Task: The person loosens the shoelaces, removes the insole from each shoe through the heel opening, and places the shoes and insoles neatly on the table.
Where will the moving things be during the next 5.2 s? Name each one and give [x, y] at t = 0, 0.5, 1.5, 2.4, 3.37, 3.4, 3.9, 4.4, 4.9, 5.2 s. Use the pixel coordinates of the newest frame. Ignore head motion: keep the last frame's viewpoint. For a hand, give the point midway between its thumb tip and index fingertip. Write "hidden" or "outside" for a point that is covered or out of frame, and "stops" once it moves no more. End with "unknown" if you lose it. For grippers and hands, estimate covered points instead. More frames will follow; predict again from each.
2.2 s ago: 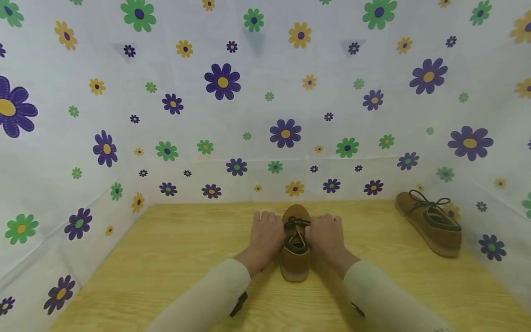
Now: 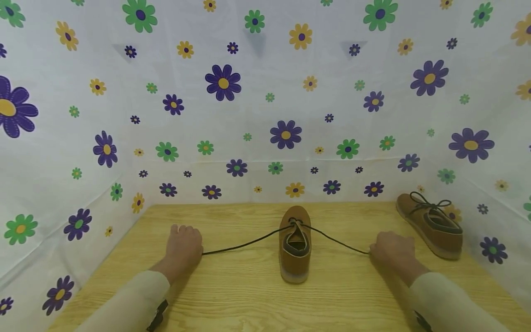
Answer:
left hand: [193, 240] [216, 235] [269, 232] [279, 230] [276, 232] [276, 232] [277, 230] [272, 229] [262, 231] [269, 230]
right hand: [363, 245] [344, 240] [301, 233] [297, 236] [296, 237] [296, 237] [296, 235] [306, 233] [312, 231] [307, 230]

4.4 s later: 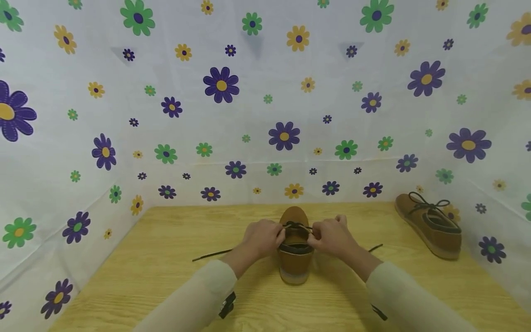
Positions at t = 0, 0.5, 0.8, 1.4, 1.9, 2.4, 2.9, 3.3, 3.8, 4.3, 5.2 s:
left hand: [271, 231] [261, 233] [268, 231] [281, 238] [280, 225] [281, 235] [282, 231] [268, 229] [266, 226] [267, 230] [267, 232]
right hand: [305, 234] [311, 232] [306, 231] [302, 240] [302, 240] [310, 231] [308, 229] [310, 229] [302, 226] [288, 233] [291, 230]

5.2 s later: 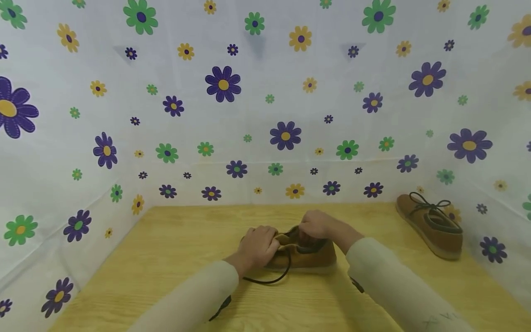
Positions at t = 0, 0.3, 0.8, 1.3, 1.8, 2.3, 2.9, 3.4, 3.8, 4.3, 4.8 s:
tan insole: hidden hidden hidden hidden hidden [297, 244] [308, 238] [315, 233] [324, 230] [337, 224] [352, 217]
right hand: [292, 230] [291, 230] [294, 233] [292, 239] [293, 240] [292, 238] [292, 227] [303, 217] [317, 212] [338, 203] [357, 197]

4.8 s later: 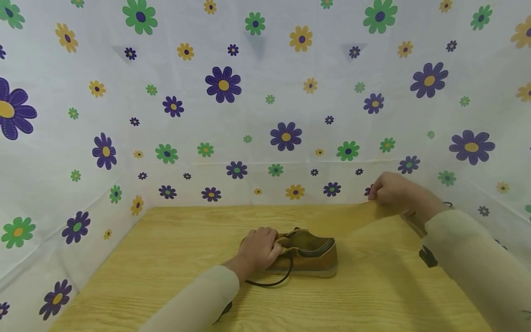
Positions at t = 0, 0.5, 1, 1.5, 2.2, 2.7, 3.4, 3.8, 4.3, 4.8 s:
brown lace-up shoe: [293, 256] [292, 256] [293, 256] [292, 256] [329, 253] [368, 243] [386, 232] [394, 229] stops
tan insole: [353, 219] [302, 211] [282, 222] [282, 222] [287, 221] [282, 223] [275, 222] [274, 224] [267, 230] [215, 235]
left hand: [268, 237] [268, 235] [268, 235] [268, 235] [273, 215] [269, 230] [264, 235] [280, 228] [256, 236] [203, 243]
right hand: [358, 198] [311, 198] [294, 216] [301, 250] [337, 251] [365, 242] [370, 225] [372, 221] [374, 217] [393, 215]

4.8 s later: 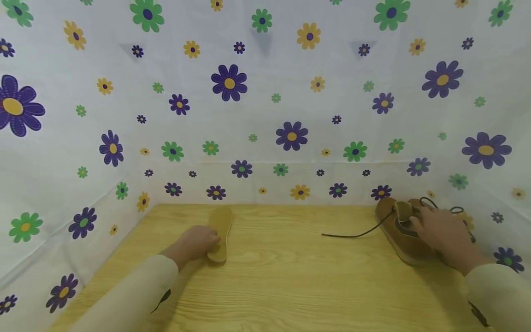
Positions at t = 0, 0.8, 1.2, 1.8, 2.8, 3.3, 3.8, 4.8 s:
brown lace-up shoe: [444, 231] [447, 232] [451, 233] [454, 202] [315, 231] [290, 256] stops
tan insole: [219, 234] [219, 232] [208, 232] [158, 232] [151, 236] stops
left hand: [207, 241] [221, 239] [210, 239] [164, 238] [262, 227] [270, 232] [271, 234] unknown
right hand: [401, 218] [425, 230] [425, 226] [440, 203] [312, 233] [281, 243] [291, 245] unknown

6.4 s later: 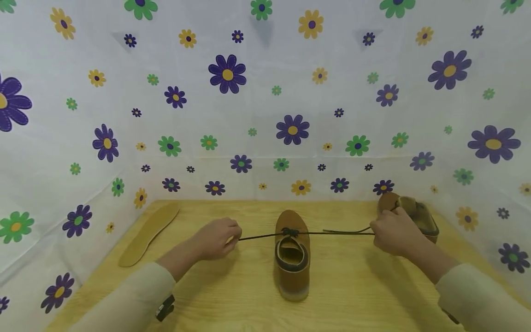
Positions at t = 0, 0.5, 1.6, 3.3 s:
left hand: [231, 235] [218, 231] [280, 225] unknown
right hand: [367, 231] [375, 227] [285, 229] [368, 225]

